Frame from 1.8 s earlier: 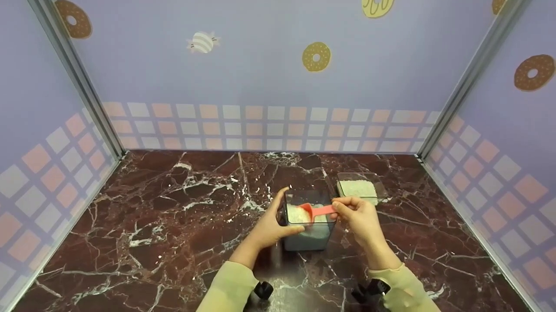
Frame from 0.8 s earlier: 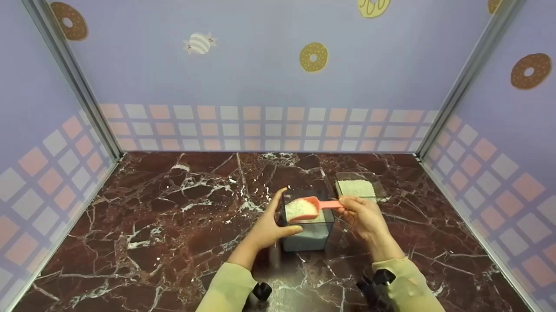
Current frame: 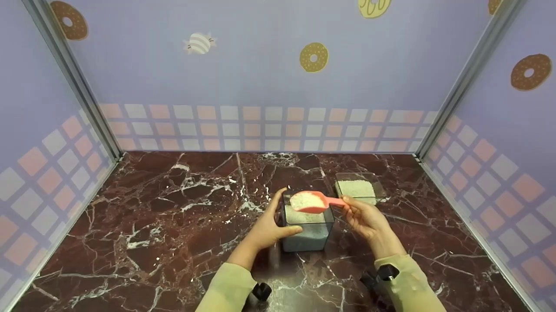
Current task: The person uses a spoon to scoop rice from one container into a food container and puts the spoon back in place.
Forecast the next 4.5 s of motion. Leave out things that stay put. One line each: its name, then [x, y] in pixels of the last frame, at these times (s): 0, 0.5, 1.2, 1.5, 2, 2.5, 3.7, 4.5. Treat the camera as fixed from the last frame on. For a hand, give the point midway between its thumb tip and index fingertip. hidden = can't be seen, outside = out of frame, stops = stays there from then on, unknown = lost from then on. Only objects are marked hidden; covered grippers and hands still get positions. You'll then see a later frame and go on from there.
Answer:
red plastic scoop: [321, 202] [346, 187] [374, 187] [378, 188] [384, 184] [381, 182] [336, 194] [314, 214]
right hand: [339, 194] [365, 184] [394, 185] [397, 184] [396, 181] [392, 181] [359, 184] [320, 209]

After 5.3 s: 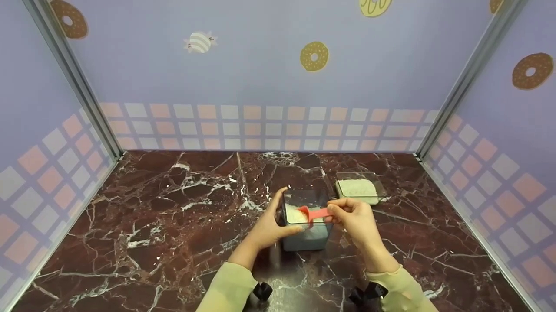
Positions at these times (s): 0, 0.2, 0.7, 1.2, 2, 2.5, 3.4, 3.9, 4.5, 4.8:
red plastic scoop: [313, 214] [313, 212] [313, 210] [315, 207] [320, 203] [342, 189] [376, 185] [385, 183] [382, 181] [376, 175]
right hand: [324, 202] [326, 200] [330, 198] [336, 196] [340, 194] [364, 184] [394, 181] stops

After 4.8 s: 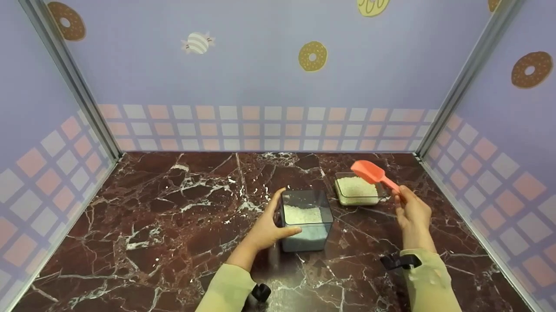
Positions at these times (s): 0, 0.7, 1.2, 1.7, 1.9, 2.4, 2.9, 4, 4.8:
red plastic scoop: [375, 175] [329, 198] [312, 213] [312, 215] [310, 214] [310, 212] [312, 209] [322, 201] [372, 181]
right hand: [396, 182] [351, 186] [318, 208] [319, 204] [321, 201] [326, 198] [332, 196] [340, 193] [394, 181]

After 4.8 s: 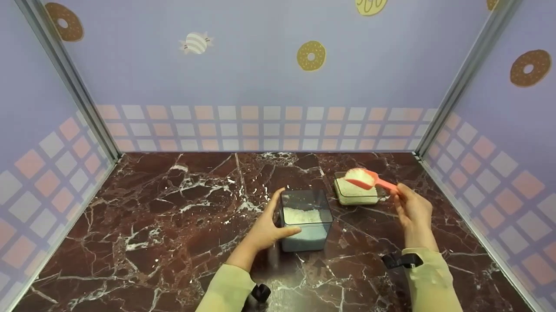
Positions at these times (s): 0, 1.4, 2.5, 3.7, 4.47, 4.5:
red plastic scoop: [371, 180] [381, 179] [330, 194] [308, 214] [312, 209] [312, 209]
right hand: [394, 181] [396, 177] [354, 184] [320, 202] [331, 197] [332, 196]

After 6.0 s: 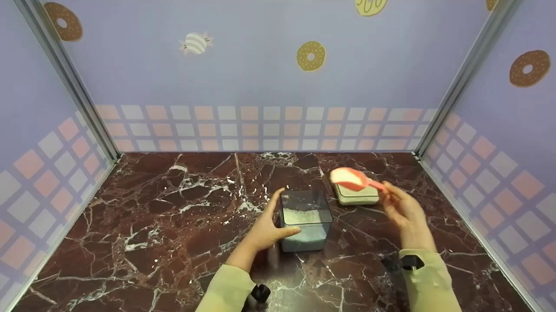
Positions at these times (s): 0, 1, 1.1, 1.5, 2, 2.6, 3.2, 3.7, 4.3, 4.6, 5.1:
red plastic scoop: [358, 180] [383, 181] [383, 180] [382, 173] [349, 175] [312, 212] [305, 214] [307, 212] [313, 207] [318, 203] [326, 197]
right hand: [380, 180] [396, 177] [393, 177] [401, 176] [373, 176] [320, 204] [316, 202] [325, 197] [333, 194] [338, 193] [344, 190]

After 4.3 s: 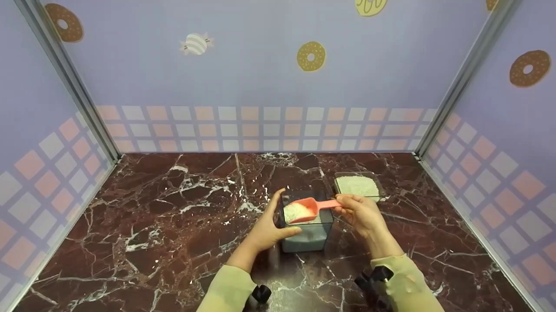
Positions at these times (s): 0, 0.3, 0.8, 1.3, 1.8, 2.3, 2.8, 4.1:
red plastic scoop: [314, 207] [318, 204] [326, 198] [370, 178] [382, 180] [387, 174] [345, 178] [306, 213]
right hand: [333, 194] [339, 194] [344, 191] [392, 178] [399, 176] [399, 173] [374, 175] [324, 199]

